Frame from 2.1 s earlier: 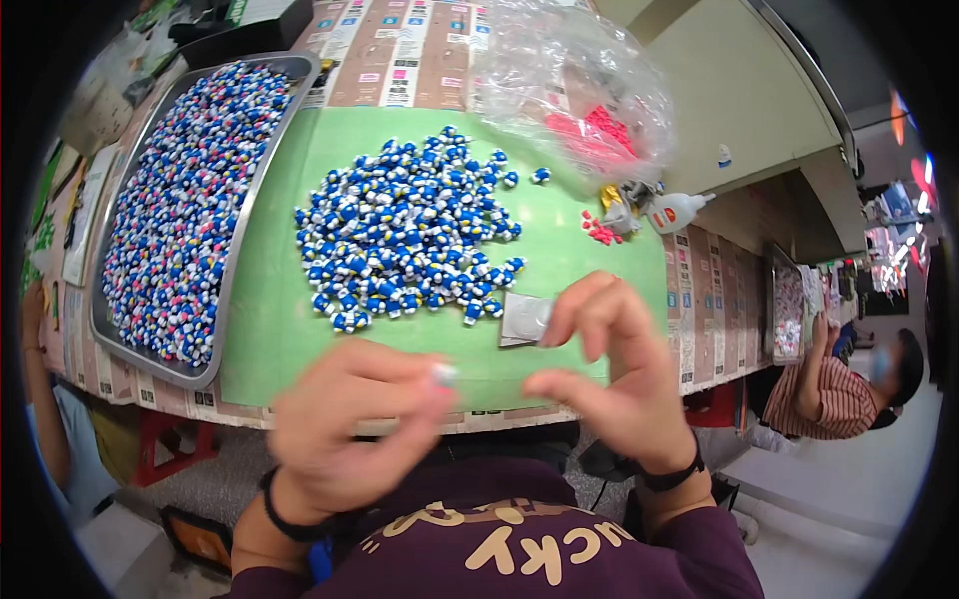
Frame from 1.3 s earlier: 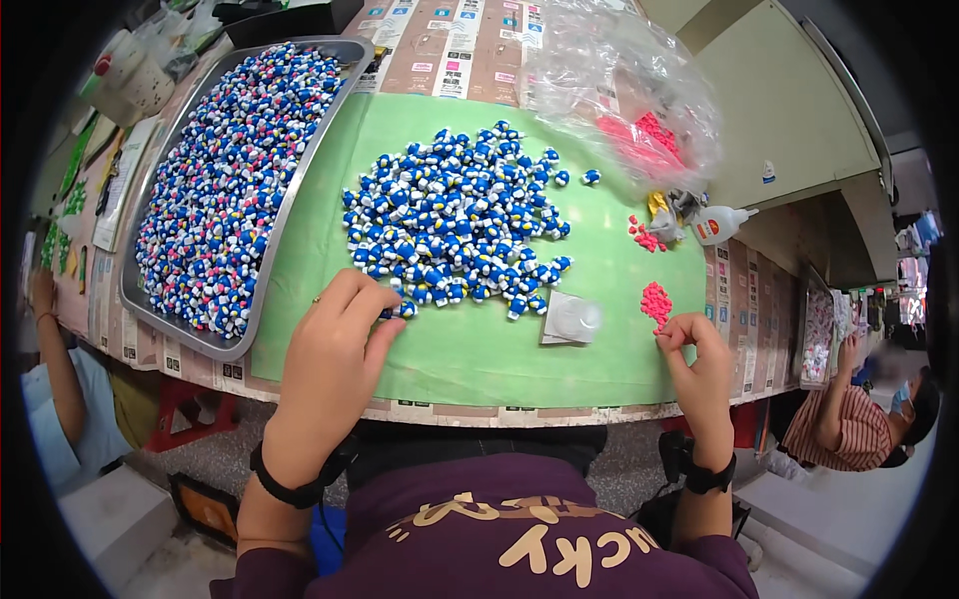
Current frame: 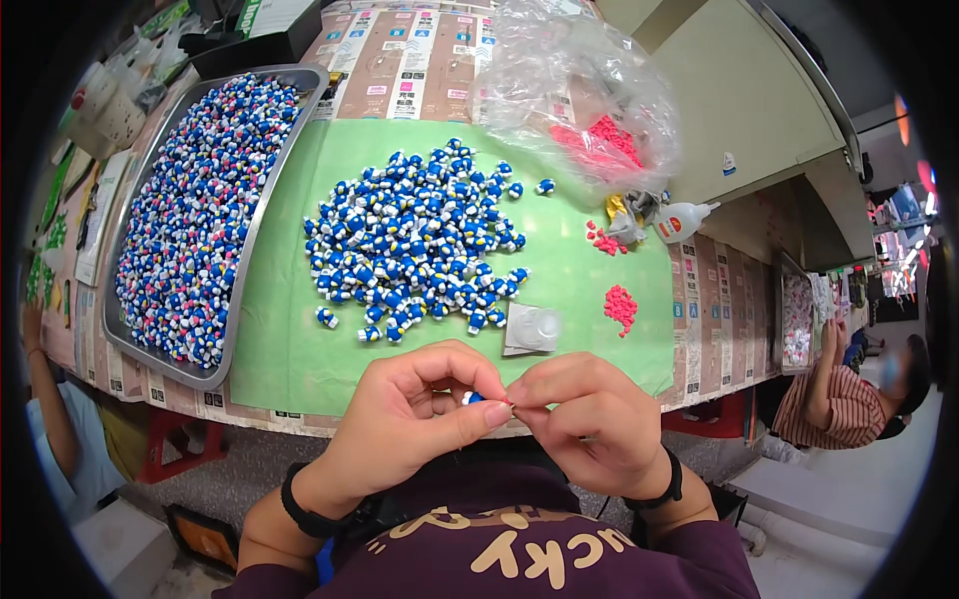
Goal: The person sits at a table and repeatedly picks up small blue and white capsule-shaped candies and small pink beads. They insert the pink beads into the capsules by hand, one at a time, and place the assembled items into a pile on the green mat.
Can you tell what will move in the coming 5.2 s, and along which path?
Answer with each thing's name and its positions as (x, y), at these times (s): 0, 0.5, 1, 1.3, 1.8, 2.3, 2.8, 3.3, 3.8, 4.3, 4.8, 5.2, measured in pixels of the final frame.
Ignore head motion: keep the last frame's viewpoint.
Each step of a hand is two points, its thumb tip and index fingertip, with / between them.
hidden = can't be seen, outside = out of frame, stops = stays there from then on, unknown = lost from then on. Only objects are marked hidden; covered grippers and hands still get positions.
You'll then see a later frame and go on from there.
blue and white capsule: (474, 400) (461, 401) (471, 423) (463, 401) (450, 362) (492, 365) (479, 383) hidden hidden hidden hidden hidden
blue and white capsule: (327, 317) (327, 317) (327, 317) (327, 317) (327, 317) (327, 317) (327, 317) (327, 317) (319, 330) (472, 407) (482, 410) (452, 384)
small pink bead: (511, 407) hidden hidden hidden (561, 328) (502, 373) hidden hidden hidden hidden hidden hidden
left hand: (502, 408)/(504, 392) (484, 415)/(483, 404) (494, 440)/(496, 432) (481, 412)/(492, 392) (442, 378)/(450, 339) (486, 393)/(482, 356) (457, 395)/(460, 386) (163, 297)/(151, 280) (326, 338)/(321, 326) (488, 423)/(501, 408) (506, 423)/(517, 406) (501, 408)/(514, 394)
right hand: (520, 415)/(547, 428) (518, 422)/(526, 420) (519, 441)/(527, 442) (586, 349)/(595, 342) (584, 325)/(591, 318) (516, 379)/(557, 384) (521, 386)/(577, 377) (638, 339)/(646, 336) (625, 344)/(629, 341) (518, 448)/(530, 447) (537, 436)/(557, 440) (533, 406)/(567, 412)

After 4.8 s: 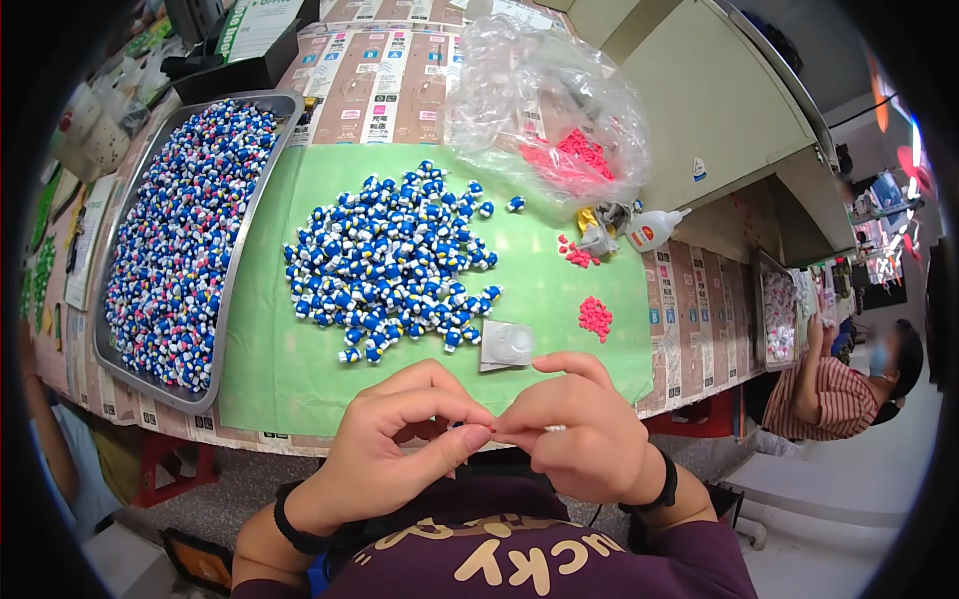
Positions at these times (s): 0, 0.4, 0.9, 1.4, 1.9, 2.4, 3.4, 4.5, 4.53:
blue and white capsule: (457, 425) (428, 401) (394, 371) (450, 370) (467, 391) (149, 331) hidden hidden hidden
blue and white capsule: (349, 356) (349, 356) (349, 356) (349, 356) (349, 356) (349, 356) (349, 383) hidden hidden
small pink bead: (493, 431) (497, 419) (498, 403) (499, 385) (477, 400) hidden hidden hidden hidden
left hand: (482, 436)/(492, 420) (478, 423)/(489, 408) (398, 388)/(404, 357) (452, 395)/(436, 365) (464, 412)/(455, 403) (159, 339)/(144, 327) (348, 386)/(356, 360) (473, 428)/(487, 425) (471, 427)/(484, 426)
right hand: (513, 447)/(532, 450) (508, 419)/(541, 423) (557, 334)/(561, 332) (514, 388)/(551, 389) (485, 407)/(511, 409) (645, 314)/(675, 319) (610, 342)/(621, 340) (498, 450)/(504, 441) (497, 450)/(501, 442)

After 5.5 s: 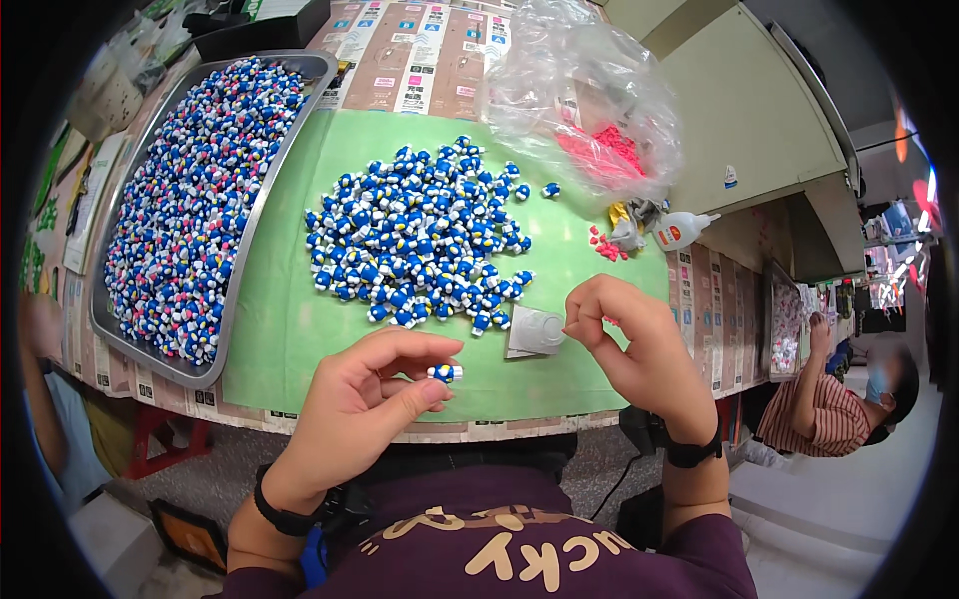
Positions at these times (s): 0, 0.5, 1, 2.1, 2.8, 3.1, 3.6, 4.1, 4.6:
blue and white capsule: (445, 373) (482, 368) (499, 376) hidden hidden hidden hidden hidden hidden
blue and white capsule: (398, 332) (398, 332) (398, 332) (400, 338) (420, 349) (429, 354) (447, 363) (480, 358) (506, 372)
small pink bead: (563, 332) (547, 361) (506, 384) hidden hidden hidden hidden hidden hidden
small pink bead: hidden hidden hidden hidden hidden (524, 432) (542, 392) (559, 351) (512, 379)
left hand: (440, 388)/(456, 355) (472, 395)/(470, 357) (490, 402)/(489, 377) (407, 355)/(403, 327) (506, 423)/(516, 414) (509, 431)/(518, 429) (441, 385)/(451, 352) (467, 388)/(468, 342) (499, 397)/(497, 369)
right hand: (592, 336)/(590, 327) (561, 362)/(595, 370) (509, 393)/(558, 410) (604, 331)/(609, 327) (531, 444)/(561, 435) (529, 436)/(573, 434) (597, 327)/(593, 324) (574, 358)/(601, 354) (517, 387)/(557, 394)

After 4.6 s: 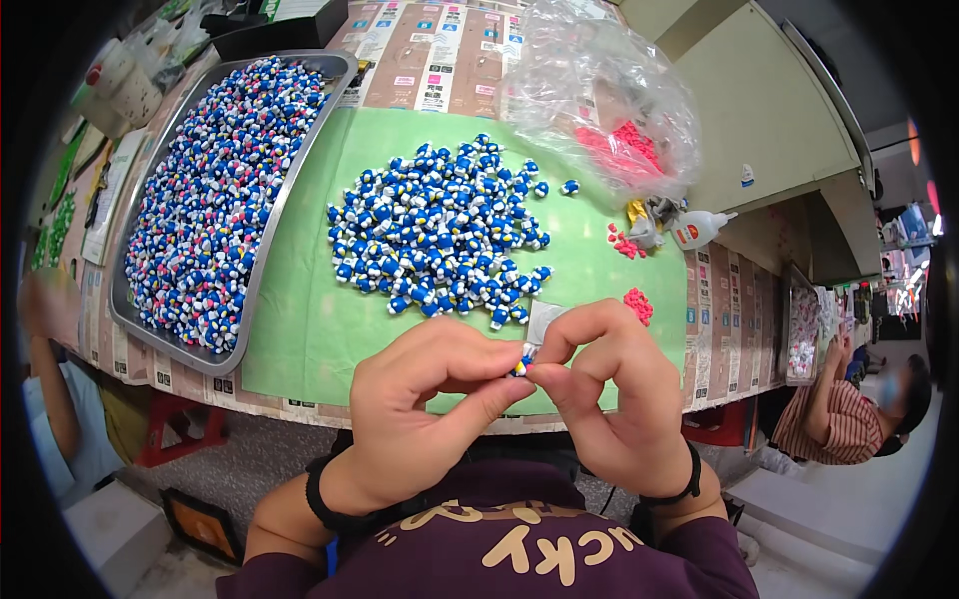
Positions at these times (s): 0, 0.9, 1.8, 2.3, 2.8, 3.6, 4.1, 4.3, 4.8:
blue and white capsule: (397, 305) (397, 305) (367, 305) hidden hidden (520, 352) (524, 377) (439, 374) hidden
small pink bead: hidden hidden hidden (542, 397) (552, 389) (562, 357) (530, 388) hidden hidden
left hand: (516, 389)/(514, 360) (322, 295)/(316, 266) (355, 296)/(371, 286) (528, 403)/(538, 392) (514, 394)/(532, 374) (510, 376)/(504, 343) (520, 403)/(515, 387) (425, 387)/(410, 378) (303, 303)/(294, 279)
right hand: (533, 379)/(572, 385) (637, 301)/(643, 297) (623, 315)/(629, 309) (559, 413)/(576, 411) (569, 377)/(604, 379) (575, 365)/(611, 371) (537, 384)/(589, 383) (597, 342)/(642, 337) (631, 304)/(636, 301)

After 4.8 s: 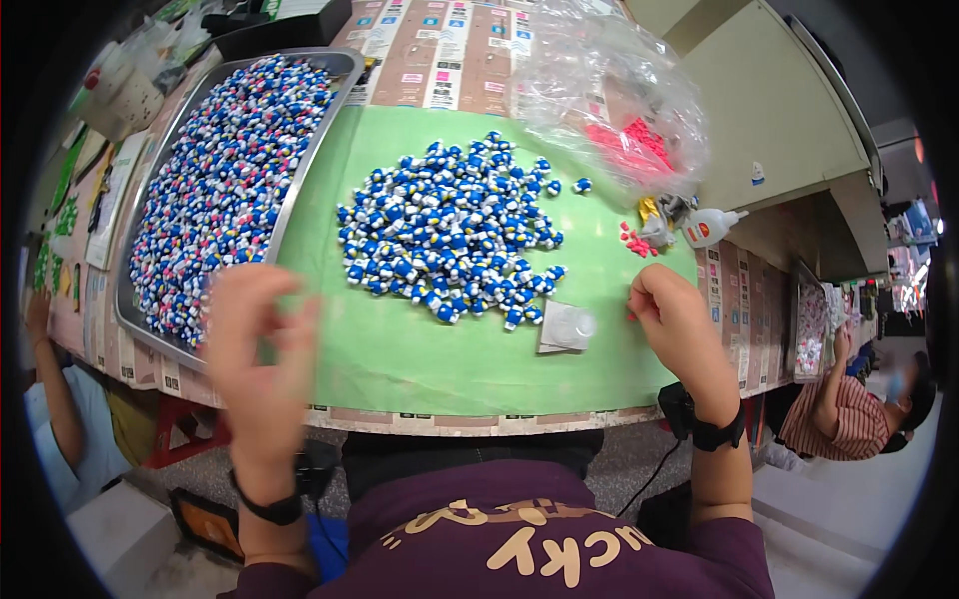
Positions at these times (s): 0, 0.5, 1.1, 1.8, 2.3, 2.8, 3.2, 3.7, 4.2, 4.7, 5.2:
blue and white capsule: hidden hidden hidden hidden (506, 354) (523, 356) (543, 359) (313, 330) hidden hidden hidden
small pink bead: hidden hidden hidden hidden (595, 335) (596, 335) (551, 367) hidden hidden hidden hidden
left hand: (313, 306)/(303, 281) (447, 339)/(453, 318) (526, 352)/(547, 333) (531, 384)/(535, 389) (503, 371)/(518, 336) (515, 380)/(514, 342) (533, 388)/(525, 352) (312, 342)/(294, 342) (398, 319)/(392, 295) (436, 341)/(448, 326) (532, 392)/(540, 382)
right hand: (644, 302)/(649, 300) (635, 304)/(633, 306) (593, 359)/(604, 358) (563, 435)/(570, 425) (627, 335)/(629, 335) (609, 343)/(642, 346) (563, 369)/(602, 393) (650, 310)/(683, 314) (647, 322)/(650, 317) (635, 343)/(648, 338) (557, 392)/(588, 402)

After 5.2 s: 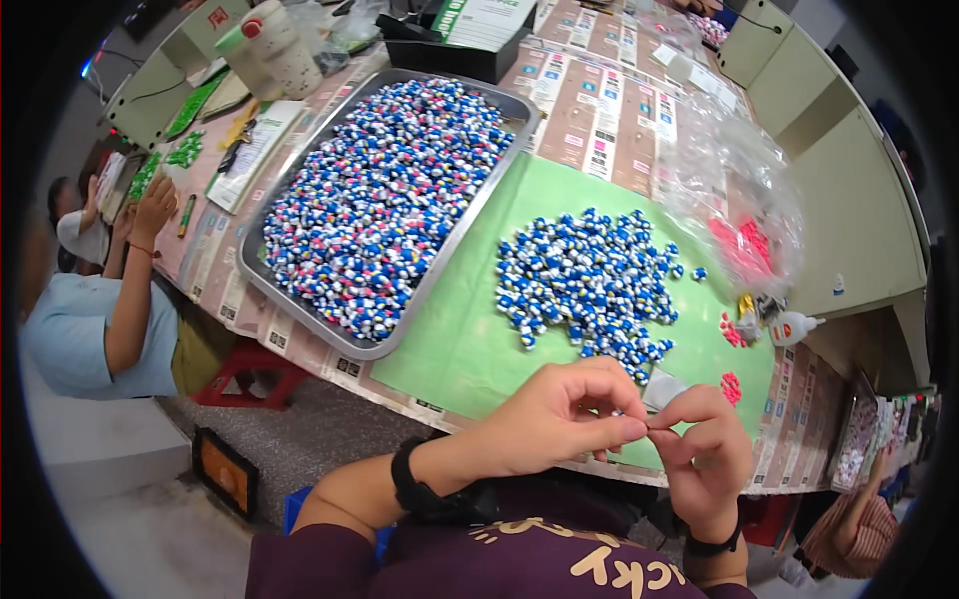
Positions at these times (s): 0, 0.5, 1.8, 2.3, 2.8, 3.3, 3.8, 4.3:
blue and white capsule: hidden hidden (642, 414) (413, 300) hidden hidden hidden hidden
left hand: (635, 432)/(643, 426) (631, 425)/(644, 410) (631, 436)/(631, 418) (415, 309)/(402, 301) (528, 346)/(543, 326) (514, 348)/(527, 334) (631, 428)/(644, 426) (626, 432)/(636, 426)
right hand: (650, 438)/(675, 449) (660, 428)/(686, 435) (649, 427)/(681, 442) (753, 390)/(765, 392) (725, 400)/(728, 398) (716, 411)/(715, 408) (645, 456)/(663, 458) (657, 461)/(665, 464)

